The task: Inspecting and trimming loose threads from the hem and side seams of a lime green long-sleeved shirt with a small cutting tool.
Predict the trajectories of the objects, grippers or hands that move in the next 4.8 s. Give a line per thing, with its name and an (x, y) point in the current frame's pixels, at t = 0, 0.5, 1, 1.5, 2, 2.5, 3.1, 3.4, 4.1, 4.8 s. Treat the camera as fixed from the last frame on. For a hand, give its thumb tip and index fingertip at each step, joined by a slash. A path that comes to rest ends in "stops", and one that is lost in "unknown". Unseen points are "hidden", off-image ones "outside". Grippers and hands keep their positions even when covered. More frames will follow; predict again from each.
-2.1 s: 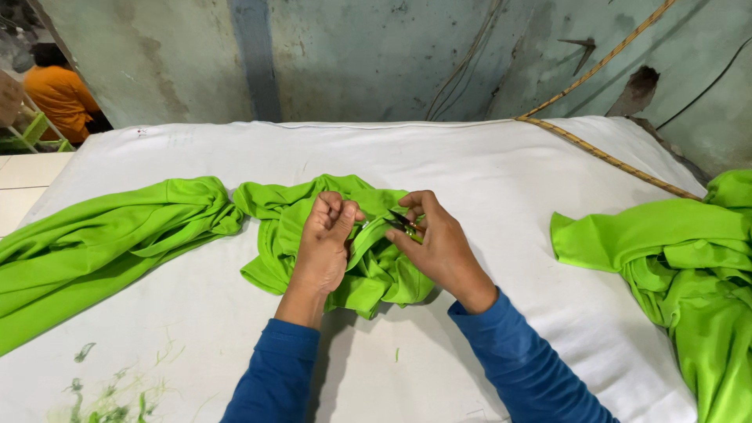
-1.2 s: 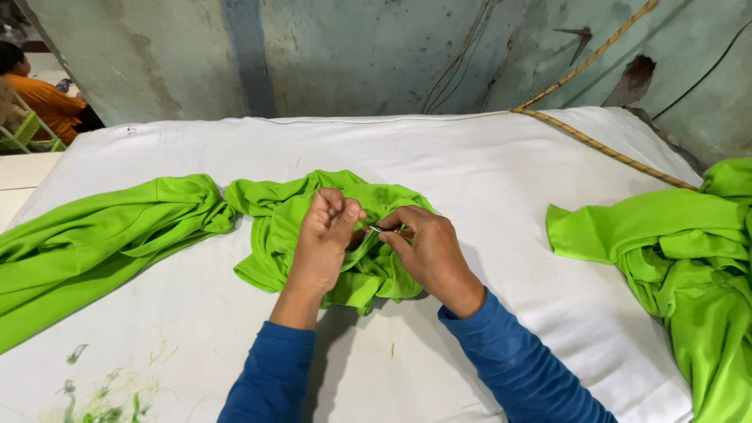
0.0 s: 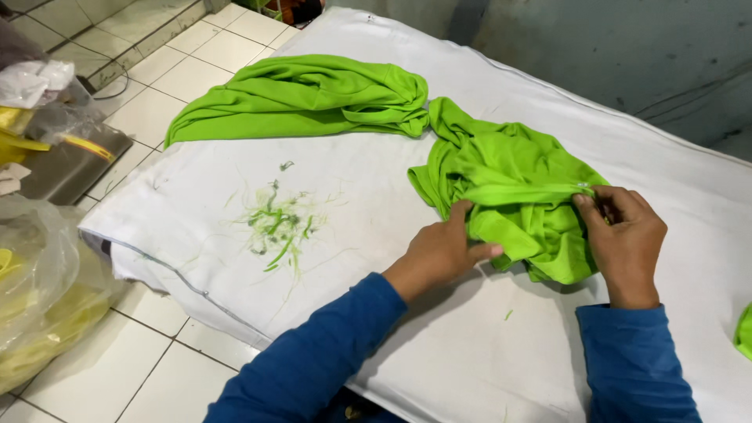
lime green long-sleeved shirt: (517, 194) (527, 191) (539, 188) (540, 188) (542, 186) (542, 183) (521, 191) (523, 194) (536, 186) (533, 186)
small thread snips: (606, 209) (625, 215) (580, 213) (577, 214) (591, 208) (550, 210) (573, 213) (570, 217) (562, 225) (560, 228)
left hand: (498, 249)/(467, 206) (516, 194)/(502, 167) (533, 199)/(526, 169) (543, 194)/(537, 202) (533, 189)/(530, 196) (533, 190)/(531, 197) (328, 186)/(313, 188) (274, 207)/(257, 184) (521, 211)/(524, 195) (523, 207)/(517, 206)
right hand: (579, 199)/(590, 193) (605, 212)/(615, 195) (552, 209)/(551, 204) (549, 212)/(541, 210) (565, 210)/(591, 186) (553, 218)/(552, 211) (548, 216)/(563, 197) (547, 210)/(547, 211) (533, 222)/(538, 205) (535, 222)/(533, 211)

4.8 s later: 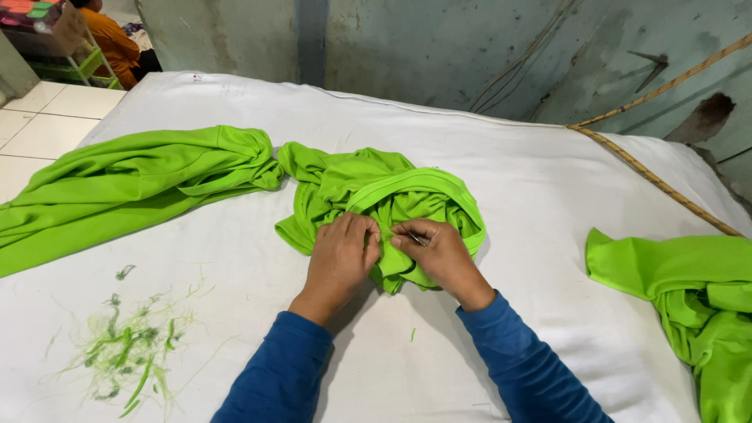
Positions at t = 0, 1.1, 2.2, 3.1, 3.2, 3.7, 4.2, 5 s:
small thread snips: (416, 239) (397, 240) (410, 265) (468, 241) (467, 238) (422, 239) (411, 244) (391, 269)
left hand: (376, 233)/(372, 233) (365, 227)/(373, 229) (369, 224)/(381, 252) (375, 238)/(384, 246) (375, 238)/(384, 247) (375, 239)/(369, 235) (375, 260)/(375, 248) (363, 267)/(365, 268)
right hand: (393, 241)/(389, 231) (387, 246)/(390, 230) (409, 238)/(406, 242) (451, 223)/(446, 225) (445, 220)/(437, 221) (392, 245)/(394, 242) (384, 250)/(383, 248) (391, 279)/(390, 261)

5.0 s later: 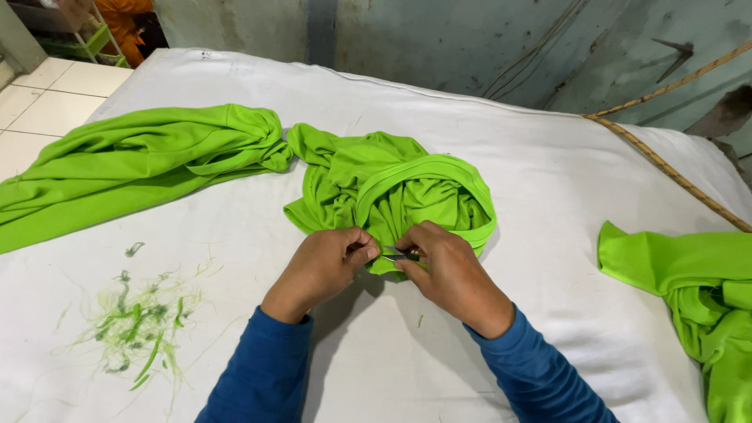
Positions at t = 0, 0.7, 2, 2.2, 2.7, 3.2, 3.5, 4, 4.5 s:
lime green long-sleeved shirt: (394, 197) (391, 199) (396, 201) (399, 209) (393, 202) (432, 228) (431, 234) (426, 218) (422, 214)
small thread snips: (402, 255) (389, 271) (491, 191) (507, 185) (497, 194) (547, 232) (574, 253) (558, 237) (558, 237)
left hand: (374, 252)/(375, 253) (363, 260)/(359, 260) (387, 207)/(372, 170) (362, 193)/(363, 182) (361, 193)/(373, 194) (490, 361)/(502, 328) (497, 374)/(496, 345) (436, 229)/(435, 215) (365, 203)/(366, 178)
right hand: (402, 265)/(401, 247) (382, 277)/(380, 271) (476, 186)/(483, 164) (491, 178)/(483, 176) (489, 193)/(488, 170) (565, 223)/(548, 196) (555, 246)/(544, 207) (541, 247)/(531, 192) (563, 191)/(558, 177)

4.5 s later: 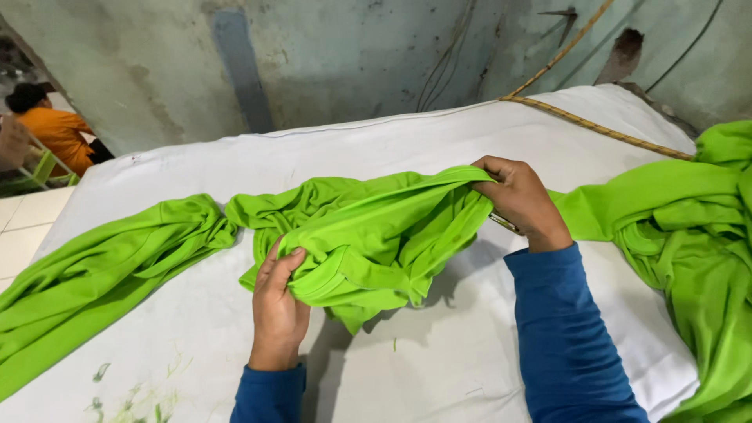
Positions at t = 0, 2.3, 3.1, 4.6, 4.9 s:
lime green long-sleeved shirt: (370, 241) outside outside (408, 297) (415, 303)
left hand: (294, 257)/(292, 233) outside/(544, 386) (425, 320)/(426, 294) (183, 291)/(184, 298) (196, 292)/(206, 297)
right hand: (469, 187)/(461, 176) outside outside (496, 202)/(500, 201) (505, 189)/(490, 183)

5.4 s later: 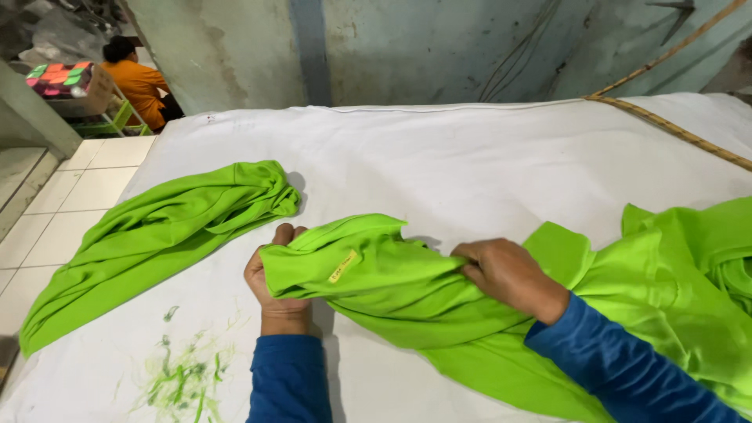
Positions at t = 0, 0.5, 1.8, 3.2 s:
lime green long-sleeved shirt: (482, 311) (515, 282) (489, 350) (467, 291)
left hand: (273, 252)/(276, 251) (346, 290)/(360, 291) (328, 357)/(328, 333) (265, 247)/(275, 221)
right hand: (465, 265)/(453, 246) (573, 263)/(552, 247) (446, 336)/(442, 315) (499, 358)/(484, 287)

